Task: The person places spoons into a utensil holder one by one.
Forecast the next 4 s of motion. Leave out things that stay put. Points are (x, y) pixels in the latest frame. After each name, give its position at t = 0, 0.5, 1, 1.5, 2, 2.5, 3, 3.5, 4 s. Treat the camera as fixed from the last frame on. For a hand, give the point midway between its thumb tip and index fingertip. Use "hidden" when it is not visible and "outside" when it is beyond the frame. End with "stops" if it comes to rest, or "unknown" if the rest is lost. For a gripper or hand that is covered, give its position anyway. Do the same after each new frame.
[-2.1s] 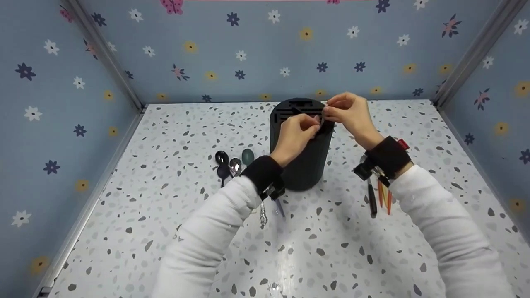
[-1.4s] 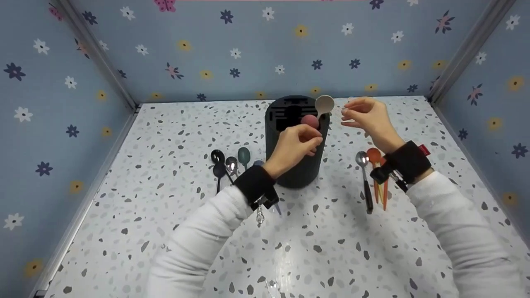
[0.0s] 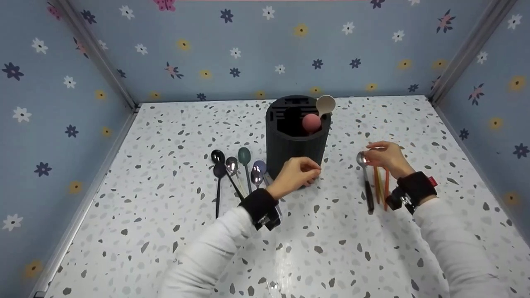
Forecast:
steel spoon with dark brown handle: (366, 181) (366, 181) (366, 181) (365, 181) (364, 181) (363, 180) (355, 177) (344, 176) (334, 179)
left hand: (314, 167) (314, 174) (313, 180) (314, 185) (314, 190) (315, 191) stops
right hand: (360, 146) (359, 156) (360, 164) (359, 168) (356, 169) (355, 169) (350, 165) (341, 164) (331, 167)

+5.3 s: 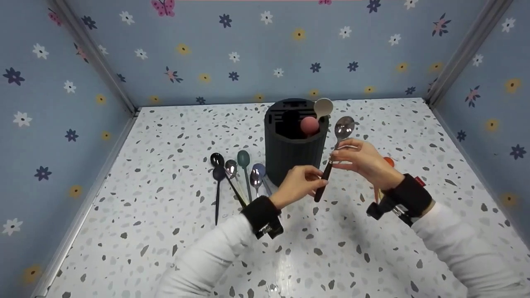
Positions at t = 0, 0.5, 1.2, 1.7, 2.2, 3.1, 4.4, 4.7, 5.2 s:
steel spoon with dark brown handle: (331, 160) (335, 127) (330, 96) (325, 96) (323, 103) (322, 117) stops
left hand: (320, 176) (322, 145) (313, 115) (309, 115) (308, 119) (303, 120) (308, 155) (307, 163) (307, 171)
right hand: (330, 145) (335, 111) (332, 84) (324, 86) (321, 94) (328, 111) (361, 146) (364, 153) (370, 162)

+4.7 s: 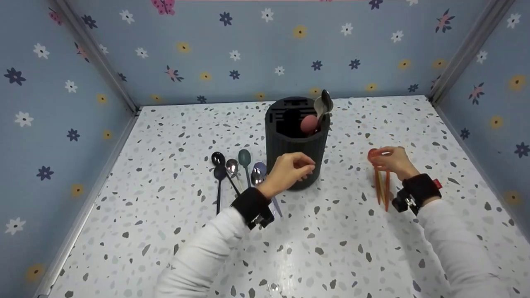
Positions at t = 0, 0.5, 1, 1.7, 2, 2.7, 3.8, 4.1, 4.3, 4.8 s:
red-orange plastic spoon: (377, 177) (377, 177) (376, 176) (370, 175) (369, 176) (359, 175) (330, 176) (325, 176) (324, 175) (324, 171)
left hand: (308, 162) (309, 170) (308, 177) (307, 185) (306, 188) (308, 190) stops
right hand: (366, 152) (372, 160) (371, 165) (364, 170) (362, 172) (353, 168) (326, 170) (321, 172) stops

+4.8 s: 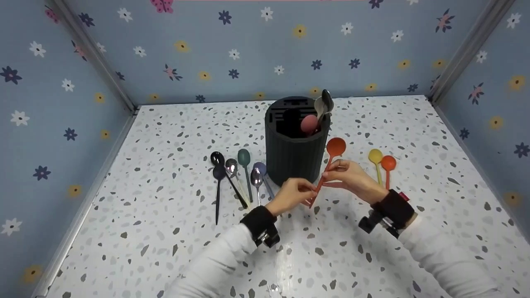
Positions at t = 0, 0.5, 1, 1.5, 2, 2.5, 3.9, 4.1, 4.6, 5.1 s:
red-orange plastic spoon: (325, 172) (327, 159) (331, 139) (334, 112) (334, 93) (329, 94) (318, 119) (319, 118) (316, 126) (314, 124)
left hand: (311, 189) (312, 178) (314, 160) (317, 136) (315, 117) (312, 114) (307, 117) (306, 116) (312, 118) (314, 138)
right hand: (320, 169) (321, 158) (325, 137) (328, 111) (327, 93) (323, 91) (328, 110) (332, 113) (341, 120) (353, 130)

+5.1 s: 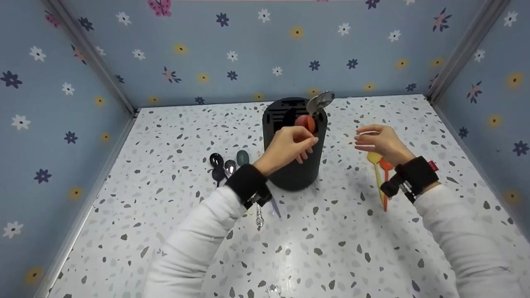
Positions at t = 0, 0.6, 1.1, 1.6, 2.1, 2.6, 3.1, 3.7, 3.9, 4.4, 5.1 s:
yellow plastic spoon: (378, 176) (378, 176) (378, 176) (378, 176) (374, 175) (371, 175) (369, 177) (355, 178) (348, 178) (333, 181) (318, 185)
left hand: (311, 138) (307, 162) (303, 176) (302, 183) (301, 188) (302, 191) (302, 195) (303, 196) (303, 197) (305, 199) (309, 201)
right hand: (350, 130) (359, 147) (361, 156) (367, 160) (369, 166) (368, 174) (365, 177) (352, 174) (346, 173) (332, 176) (318, 181)

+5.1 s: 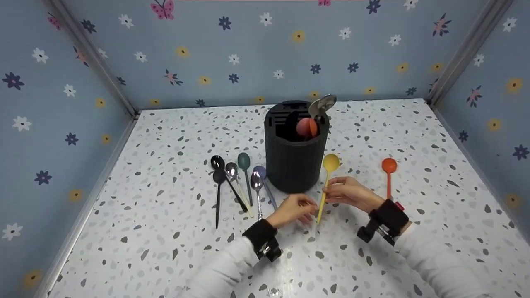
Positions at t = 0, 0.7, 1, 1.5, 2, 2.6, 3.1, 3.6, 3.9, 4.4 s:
yellow plastic spoon: (325, 188) (322, 188) (322, 188) (323, 183) (326, 173) (331, 154) (335, 131) (338, 111) (338, 101) (333, 100)
left hand: (310, 204) (311, 206) (311, 207) (311, 203) (313, 192) (315, 175) (316, 154) (317, 135) (316, 124) (312, 121)
right hand: (319, 184) (316, 185) (316, 185) (318, 181) (320, 170) (324, 152) (329, 131) (331, 111) (330, 102) (326, 97)

